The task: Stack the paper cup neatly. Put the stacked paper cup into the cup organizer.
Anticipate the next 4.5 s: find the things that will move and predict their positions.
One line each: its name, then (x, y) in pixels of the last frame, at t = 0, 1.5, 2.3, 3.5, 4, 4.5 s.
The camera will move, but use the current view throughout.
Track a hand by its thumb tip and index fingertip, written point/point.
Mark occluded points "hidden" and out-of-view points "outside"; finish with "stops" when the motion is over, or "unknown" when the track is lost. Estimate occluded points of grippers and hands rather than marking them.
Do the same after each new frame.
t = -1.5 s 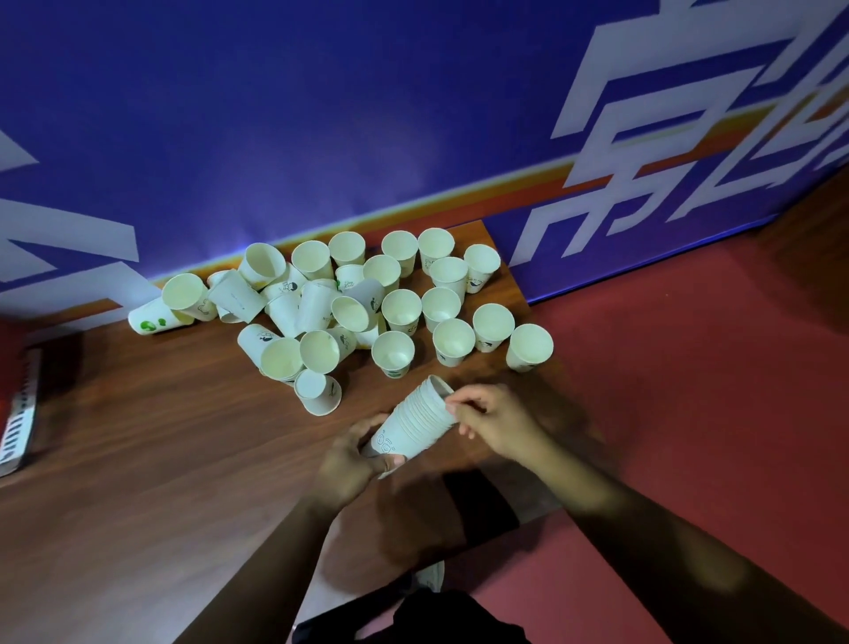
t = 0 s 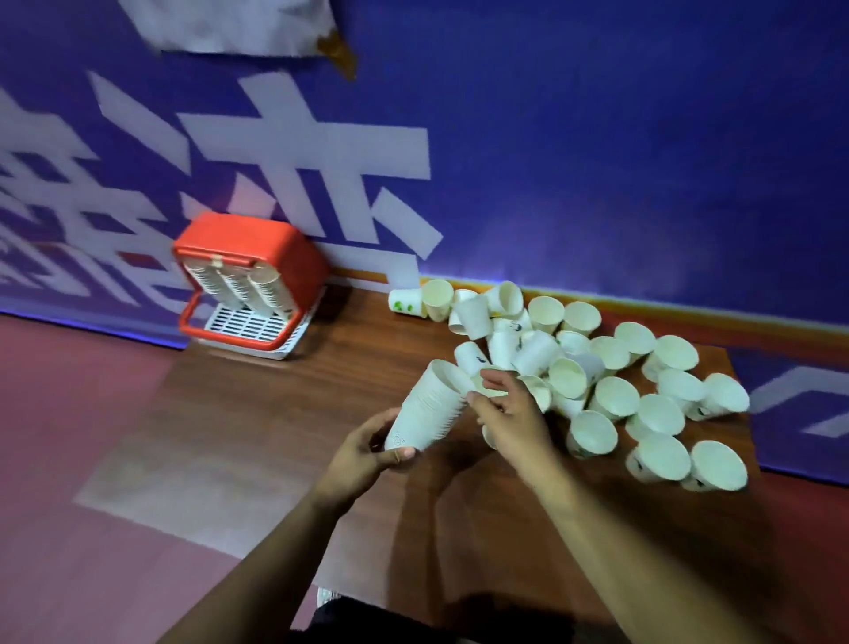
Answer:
stack of white paper cups: (428, 406) (193, 297) stops
paper cup with green leaf print: (406, 303) (406, 303) (406, 303) (414, 307) (356, 293) (323, 332)
white paper cup: (436, 297) (436, 297) (436, 297) (439, 302) (405, 293) (365, 316)
left hand: (415, 456)/(412, 416) (179, 317)/(187, 291) (183, 336)/(184, 335) (405, 319)/(407, 294) (351, 314)/(357, 281) (314, 353)/(336, 315)
right hand: (463, 393)/(474, 376) (178, 307)/(189, 282) (236, 334)/(246, 322) (434, 332)/(430, 320) (410, 292)/(410, 291) (362, 317)/(365, 314)

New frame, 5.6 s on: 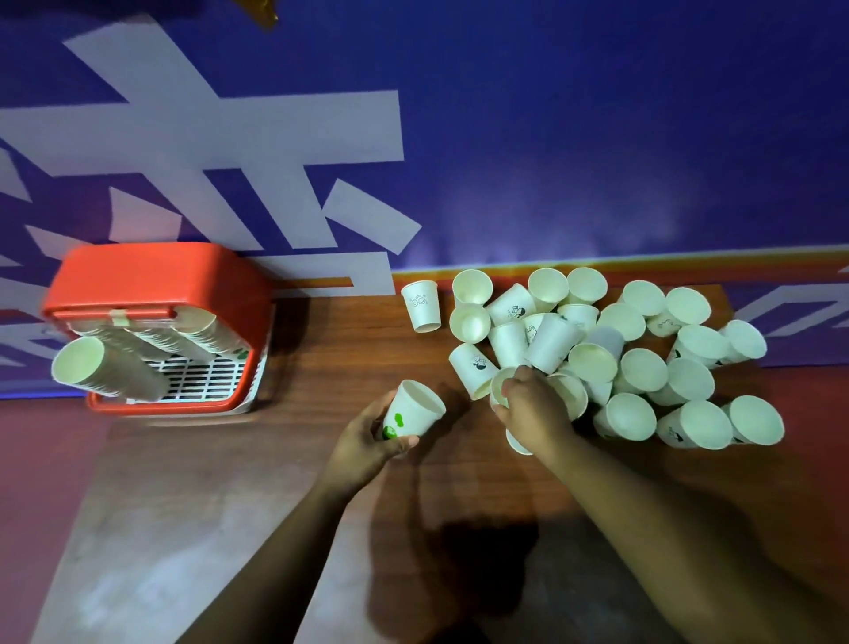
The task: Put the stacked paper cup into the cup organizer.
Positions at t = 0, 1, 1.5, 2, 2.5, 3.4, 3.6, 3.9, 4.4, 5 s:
paper cup with green leaf print: (411, 412) (428, 439) (416, 453) (424, 461) (442, 468) (411, 460) (367, 446) (296, 445) (242, 445) (363, 452)
white paper cup: (509, 390) (448, 421) hidden hidden hidden hidden hidden hidden hidden hidden
paper cup with blue logo: (520, 441) (520, 441) (525, 433) (505, 457) (489, 444) (438, 437) (386, 424) hidden hidden hidden
paper cup with black cartoon print: (474, 370) (474, 370) (474, 370) (474, 370) (474, 370) (474, 370) (474, 370) (474, 370) (350, 387) (413, 421)
left hand: (413, 446)/(403, 397) (440, 471)/(429, 413) (416, 487)/(413, 435) (424, 495)/(421, 444) (445, 496)/(437, 442) (414, 492)/(404, 436) (370, 486)/(363, 434) (309, 482)/(297, 439) (260, 470)/(256, 446) (370, 466)/(376, 444)
right hand: (498, 405)/(510, 398) (449, 447)/(455, 454) (518, 467)/(527, 440) (508, 457)/(515, 425) (497, 469)/(501, 397) (447, 462)/(456, 460) (398, 455)/(402, 436) (380, 387)/(403, 400) (340, 395)/(364, 381) (414, 409)/(420, 397)

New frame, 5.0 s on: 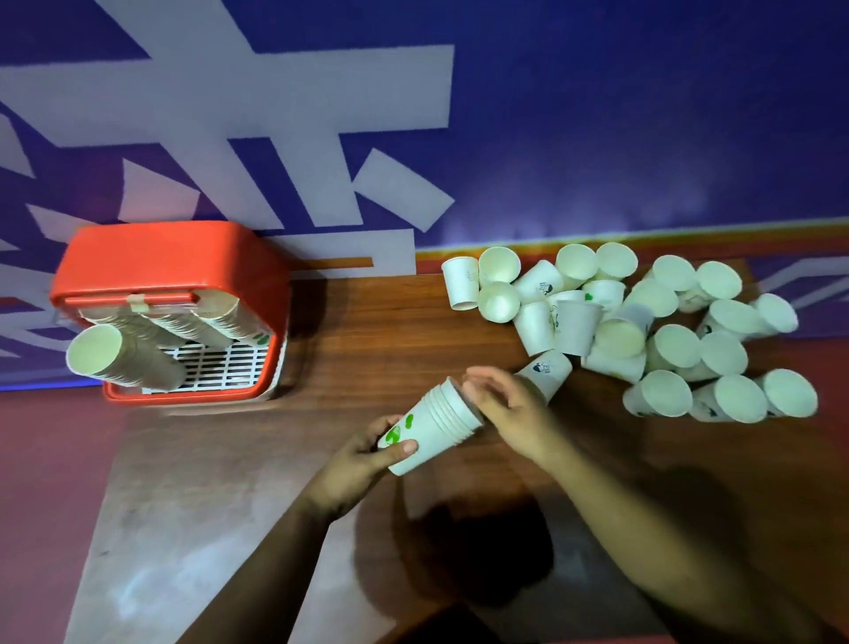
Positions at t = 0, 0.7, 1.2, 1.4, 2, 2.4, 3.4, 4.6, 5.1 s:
paper cup with green leaf print: (415, 437) (438, 422) (511, 432) (521, 439) (481, 436) (499, 448) (529, 444) (618, 442) (675, 420)
paper cup with black cartoon print: (545, 374) (533, 391) (589, 416) (568, 421) hidden hidden hidden hidden hidden
paper cup with black lettering: hidden hidden hidden (596, 453) (565, 433) (594, 436) hidden hidden hidden
paper cup with green leaf print: (658, 394) (658, 394) (658, 394) (658, 394) (658, 394) (658, 394) (621, 400) hidden hidden
paper cup with black cartoon print: (730, 400) (730, 400) (730, 400) (730, 400) (730, 400) (730, 400) (730, 400) (702, 412) hidden
left hand: (417, 451)/(416, 428) (453, 450)/(433, 420) (510, 465)/(511, 413) (527, 474)/(519, 423) (495, 474)/(468, 427) (499, 487)/(496, 434) (529, 479)/(523, 430) (627, 479)/(616, 430) (686, 453)/(666, 407)
right hand: (460, 392)/(462, 379) (525, 390)/(538, 399) (594, 427)/(596, 389) (576, 424)/(573, 396) (559, 434)/(588, 418) (587, 437)/(577, 373) (668, 411)/(664, 402) (743, 425)/(740, 414) (806, 420)/(813, 404)

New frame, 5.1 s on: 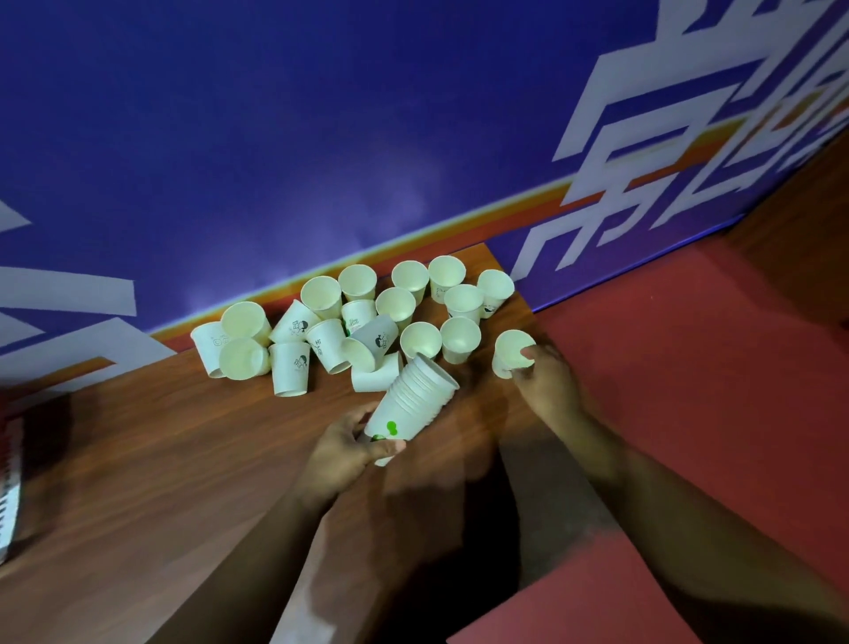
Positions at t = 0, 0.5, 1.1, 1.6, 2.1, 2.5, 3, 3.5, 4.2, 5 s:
paper cup with green leaf print: (394, 418) (411, 411) (385, 407) (366, 415) (355, 417) (344, 418) (282, 451) (287, 471) outside outside
paper cup with black cartoon print: (512, 353) (488, 358) (414, 370) hidden hidden hidden hidden hidden hidden hidden
paper cup with green leaf print: (459, 339) (459, 339) (459, 339) (465, 346) (463, 386) (396, 367) hidden hidden hidden hidden
paper cup with dark print: (421, 341) (421, 341) (421, 341) (421, 341) (421, 341) (421, 341) (421, 343) (397, 370) (110, 495) hidden
left hand: (404, 447)/(390, 408) (413, 446)/(403, 416) (395, 443)/(382, 408) (377, 450)/(362, 415) (367, 452)/(352, 417) (360, 458)/(351, 415) (304, 485)/(294, 443) (309, 501)/(296, 456) outside/(34, 584) outside
right hand: (518, 371)/(524, 354) (512, 356)/(507, 356) (421, 376)/(416, 374) (476, 361)/(472, 361) (470, 362)/(470, 362) (413, 364)/(409, 362) (396, 365)/(402, 349) (408, 371)/(402, 368) (45, 534)/(55, 497) outside

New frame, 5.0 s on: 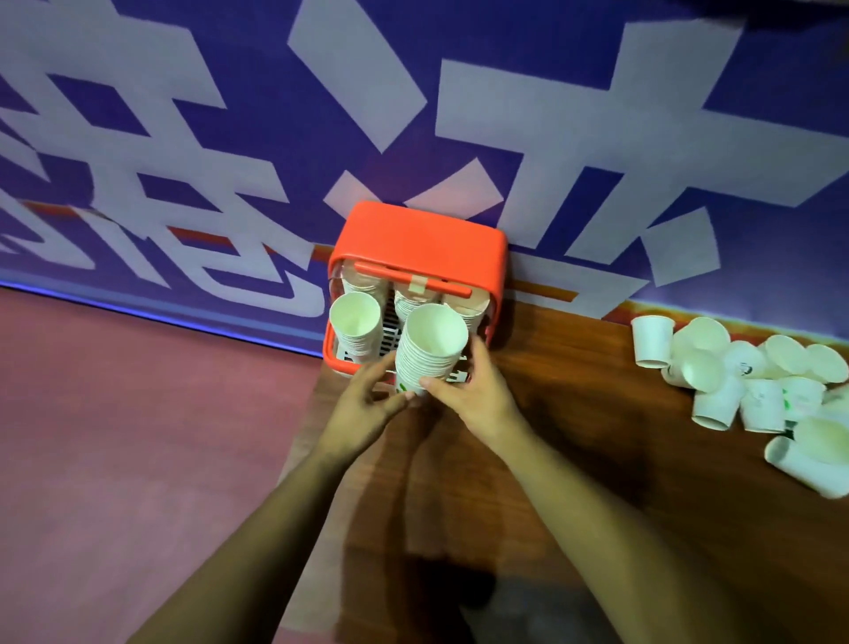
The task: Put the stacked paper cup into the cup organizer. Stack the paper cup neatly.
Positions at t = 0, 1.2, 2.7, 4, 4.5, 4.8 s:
stack of white paper cups: (357, 325) (359, 319) hidden hidden (423, 346) (423, 346)
paper cup with green leaf print: (422, 368) (411, 346) stops
paper cup with dark blue print: (695, 370) (695, 370) (698, 371) (738, 442) (796, 522) (787, 527)
paper cup with black cartoon print: (825, 436) hidden (847, 429) (845, 464) (841, 527) (815, 520)
left hand: (412, 395)/(406, 351) (365, 348)/(348, 306) (741, 400)/(707, 365) (813, 481)/(765, 430) outside outside
right hand: (420, 383)/(444, 332) (395, 357)/(427, 320) (842, 447)/outside outside outside outside

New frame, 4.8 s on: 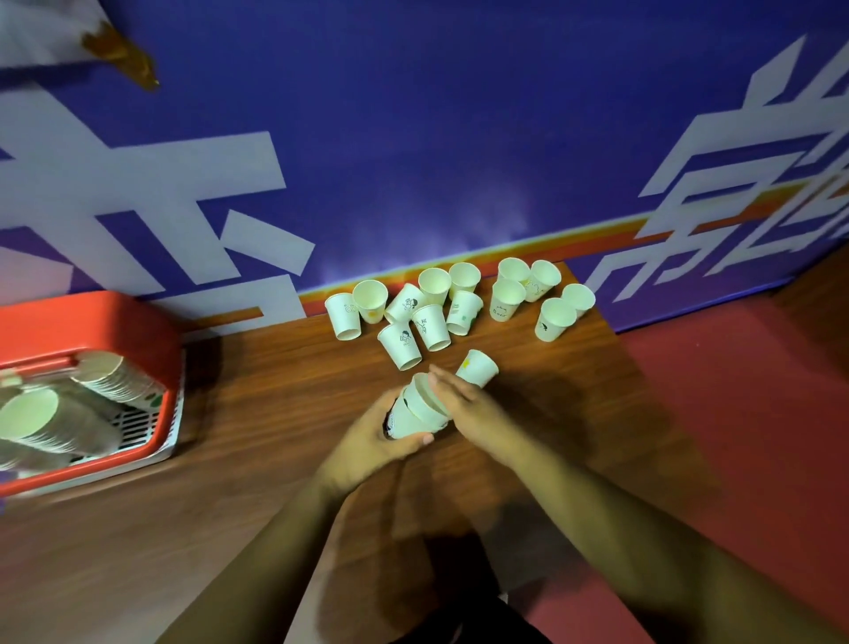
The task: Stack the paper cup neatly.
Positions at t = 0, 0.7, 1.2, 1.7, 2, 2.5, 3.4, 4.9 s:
paper cup with dark blue print: (407, 416) (418, 382) (423, 371) (371, 390) (360, 391) (374, 358) (400, 355) (533, 344)
paper cup with black cartoon print: (424, 400) (406, 384) hidden hidden hidden hidden hidden hidden
paper cup with yellow print: (476, 369) (447, 371) (425, 372) hidden hidden hidden hidden hidden
paper cup with black cartoon print: (399, 345) (399, 345) (399, 345) (402, 345) (397, 358) (379, 367) hidden hidden
left hand: (428, 440)/(418, 392) (428, 405)/(389, 398) (429, 413)/(406, 383) (383, 423)/(356, 398) (376, 425)/(349, 399) (391, 393)/(366, 366) (414, 398)/(393, 364) (526, 380)/(501, 361)
right hand: (428, 375)/(426, 364) (465, 359)/(466, 354) (439, 365)/(436, 361) (401, 330)/(401, 310) (397, 337)/(394, 334) (395, 347)/(389, 347) (423, 339)/(434, 312) (564, 326)/(562, 325)

